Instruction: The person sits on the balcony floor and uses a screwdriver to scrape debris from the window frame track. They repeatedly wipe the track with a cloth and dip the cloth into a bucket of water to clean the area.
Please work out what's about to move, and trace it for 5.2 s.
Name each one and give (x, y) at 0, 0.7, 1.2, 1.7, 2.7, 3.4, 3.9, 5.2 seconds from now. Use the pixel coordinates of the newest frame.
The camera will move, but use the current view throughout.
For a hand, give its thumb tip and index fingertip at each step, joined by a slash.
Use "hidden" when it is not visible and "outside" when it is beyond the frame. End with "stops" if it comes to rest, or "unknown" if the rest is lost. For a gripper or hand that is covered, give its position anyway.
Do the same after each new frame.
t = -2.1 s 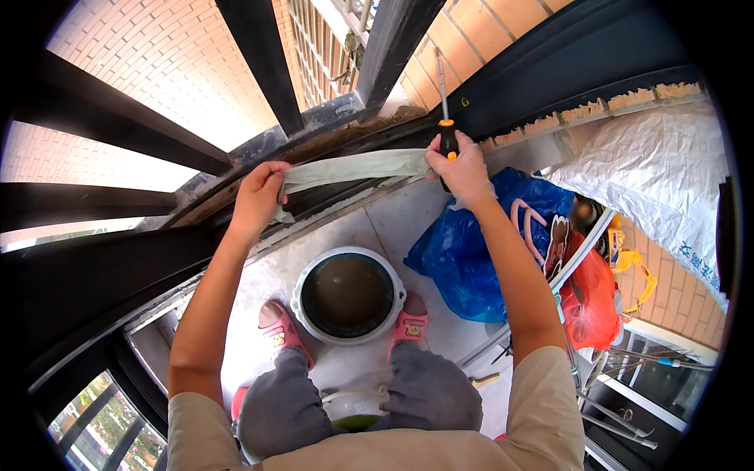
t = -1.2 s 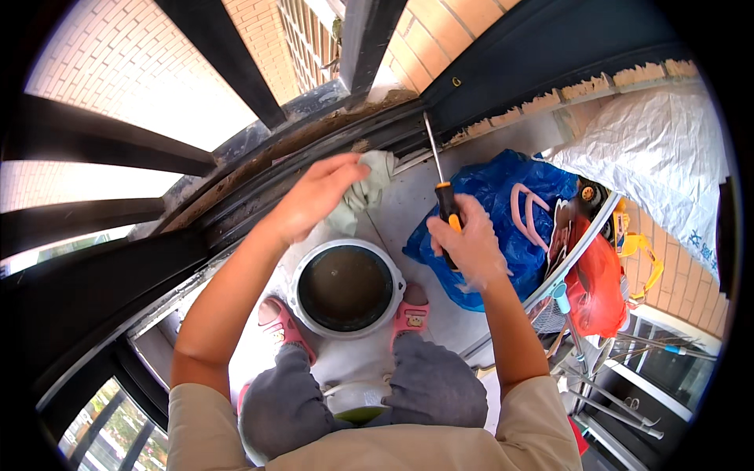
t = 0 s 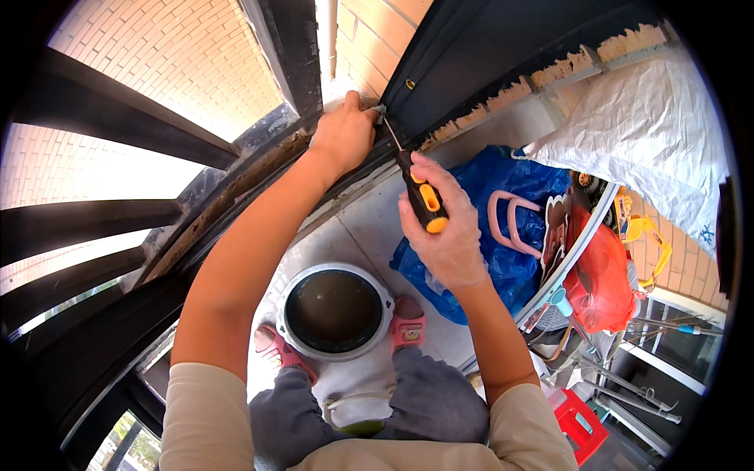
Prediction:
black and yellow screwdriver: (409, 167) (398, 146) (371, 151) (325, 186) (362, 163) (351, 162) (360, 159) (414, 166)
pale green cloth: (377, 113) (322, 141) (315, 154) (340, 141) (364, 122) (362, 126) (359, 125) (342, 148)
left hand: (368, 126)/(372, 116) (370, 132)/(375, 116) (364, 147)/(365, 132) (326, 166)/(325, 157) (351, 153)/(356, 132) (354, 150)/(355, 129) (346, 159)/(349, 138) (340, 151)/(347, 137)
right hand: (406, 204)/(416, 171) (387, 165)/(400, 136) (353, 159)/(366, 132) (316, 200)/(323, 170) (343, 185)/(358, 143) (335, 181)/(348, 143) (340, 179)/(353, 144) (400, 195)/(416, 164)

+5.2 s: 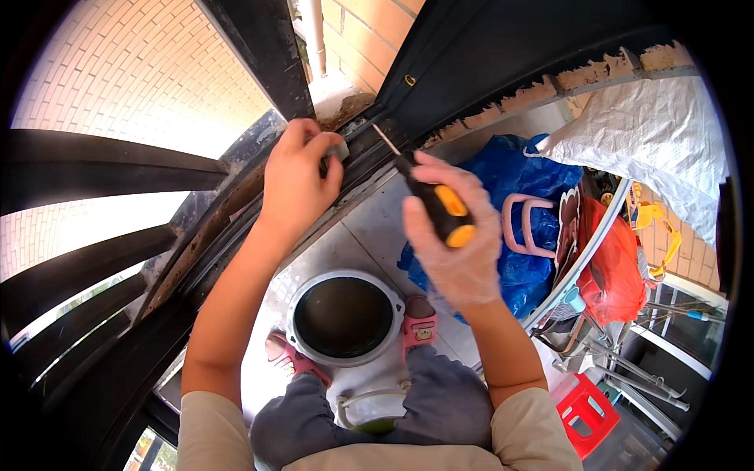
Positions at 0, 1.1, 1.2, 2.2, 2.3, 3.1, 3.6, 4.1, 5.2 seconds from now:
black and yellow screwdriver: (417, 177) (401, 176) (404, 177) (426, 179) (428, 178) (403, 183) (401, 185) (398, 190) (455, 227)
pale green cloth: (336, 153) (360, 115) (362, 114) hidden hidden (361, 121) (358, 132) (360, 134) (379, 217)
left hand: (333, 157)/(340, 141) (346, 132)/(349, 122) (350, 131)/(352, 121) (358, 117)/(352, 116) (357, 114)/(353, 113) (354, 117)/(349, 106) (349, 125)/(355, 112) (350, 136)/(348, 130) (355, 242)/(374, 183)
right hand: (404, 209)/(419, 174) (388, 210)/(400, 177) (391, 211)/(405, 178) (412, 209)/(431, 176) (411, 211)/(433, 179) (384, 216)/(399, 182) (385, 217)/(398, 186) (385, 226)/(397, 191) (421, 218)/(433, 203)

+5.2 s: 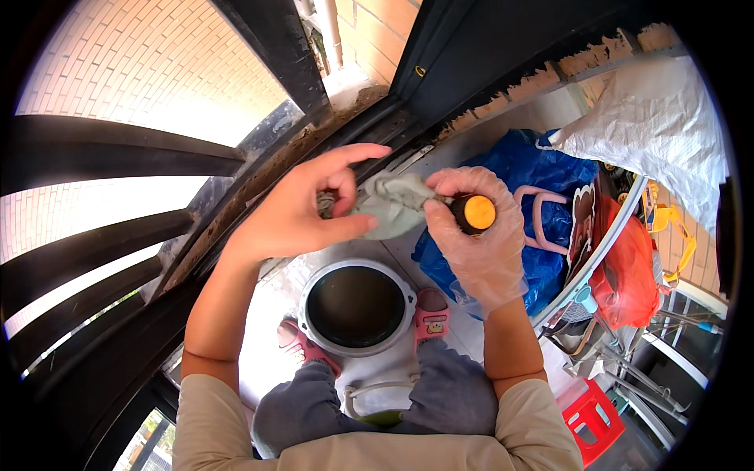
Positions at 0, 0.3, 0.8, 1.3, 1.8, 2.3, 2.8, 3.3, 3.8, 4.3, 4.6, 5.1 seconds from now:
black and yellow screwdriver: (463, 214) (478, 208) (479, 203) (432, 234) (461, 212) (439, 197) (445, 183) (434, 155) (430, 143) (428, 143) (430, 142) (415, 150)
pale green cloth: (389, 203) (395, 213) (397, 205) (379, 214) (360, 127) (382, 106) (383, 104) (383, 109) stops
left hand: (366, 227)/(386, 170) (372, 212)/(386, 171) (377, 194)/(373, 180) (386, 191)/(385, 183) (350, 128)/(352, 116) (375, 113)/(375, 102) (374, 113)/(376, 105) (374, 121)/(377, 112) (376, 117)/(376, 113) (368, 120)/(372, 112) (374, 120)/(368, 113) (369, 103)/(368, 98)
right hand: (430, 205)/(441, 190) (439, 201)/(451, 188) (447, 190)/(460, 179) (398, 226)/(406, 207) (425, 214)/(441, 202) (423, 219)/(447, 185) (420, 218)/(456, 166) (414, 186)/(448, 144) (406, 165)/(437, 130) (406, 164)/(438, 129) (410, 163)/(440, 129) (386, 174)/(418, 137)

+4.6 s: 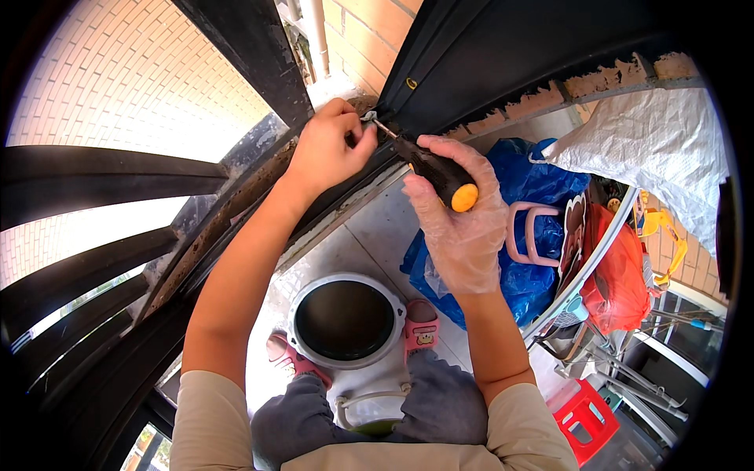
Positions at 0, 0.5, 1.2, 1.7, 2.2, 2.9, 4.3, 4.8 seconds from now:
black and yellow screwdriver: (422, 161) (407, 169) (364, 167) (344, 174) (350, 168) (363, 166) (360, 91) (349, 97)
pale green cloth: (366, 119) (366, 121) (309, 134) (308, 138) (306, 141) (313, 139) (376, 117) (365, 125)
left hand: (362, 132)/(356, 126) (357, 115)/(356, 110) (366, 137)/(370, 119) (365, 135)/(368, 118) (364, 145)/(367, 122) (371, 138)/(373, 117) (365, 127)/(372, 114) (374, 120)/(370, 117)
right hand: (401, 184)/(432, 148) (376, 195)/(410, 156) (352, 179)/(362, 146) (336, 200)/(330, 156) (342, 185)/(338, 149) (348, 169)/(350, 146) (323, 66)/(345, 57) (326, 93)/(334, 78)

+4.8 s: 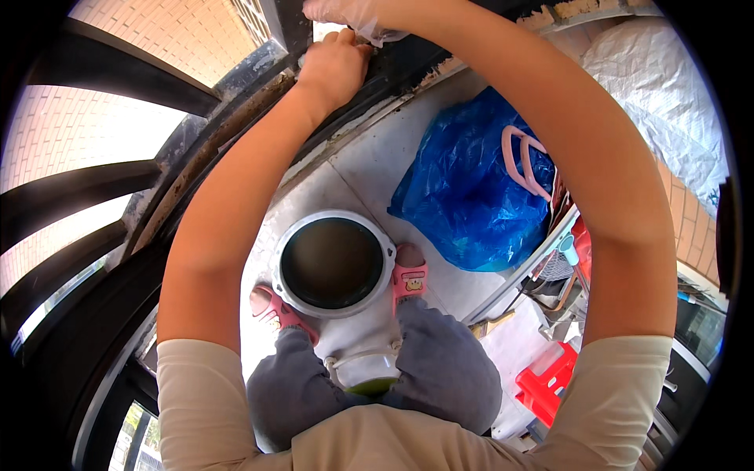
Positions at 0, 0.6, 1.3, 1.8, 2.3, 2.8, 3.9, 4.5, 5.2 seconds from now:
black and yellow screwdriver: (351, 21) (338, 27) (362, 46) (339, 61) (322, 95) (307, 98) (312, 115) (324, 101) (293, 103)
pale green cloth: (356, 61) (342, 69) (259, 118) (259, 129) (238, 148) (240, 151) (251, 145) (262, 139) (223, 173)
left hand: (365, 57)/(360, 56) (333, 80)/(330, 77) (225, 147)/(226, 134) (222, 167)/(225, 156) (217, 179)/(210, 163) (242, 173)/(234, 163) (258, 147)/(246, 145) (265, 175)/(264, 155) (219, 190)/(208, 188)
right hand: (326, 20)/(333, 10) outside (385, 43)/(376, 24) (359, 59)/(339, 45) (354, 94)/(326, 76) (340, 91)/(317, 75) (349, 118)/(318, 91) (351, 105)/(334, 80) (322, 101)/(290, 90)

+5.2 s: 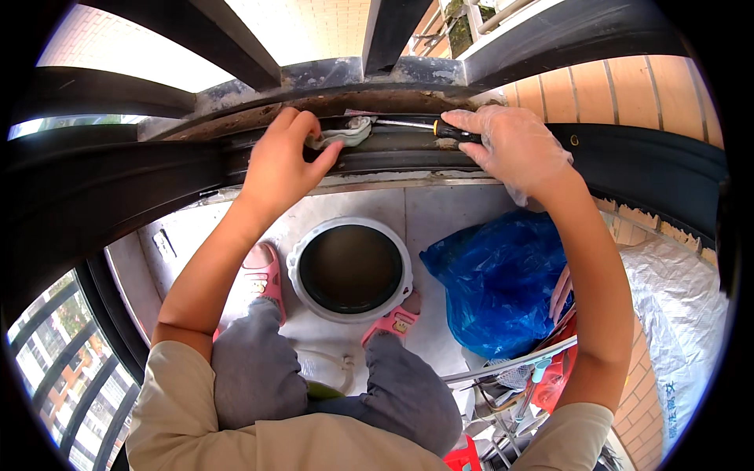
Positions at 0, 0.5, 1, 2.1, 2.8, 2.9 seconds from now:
black and yellow screwdriver: (445, 130) (375, 125) (325, 136) (470, 298) (433, 415) (429, 409)
pale green cloth: (342, 135) (321, 171) (281, 173) (329, 302) (354, 249) (356, 249)
left hand: (326, 147)/(317, 137) (315, 202)/(334, 176) (282, 209)/(298, 189) (327, 322)/(330, 310) (352, 253)/(355, 242) (350, 250)/(350, 240)
right hand: (470, 149)/(451, 117) (405, 141)/(381, 111) (352, 148)/(334, 119) (464, 330)/(482, 294) (424, 426)/(437, 422) (421, 422)/(433, 418)

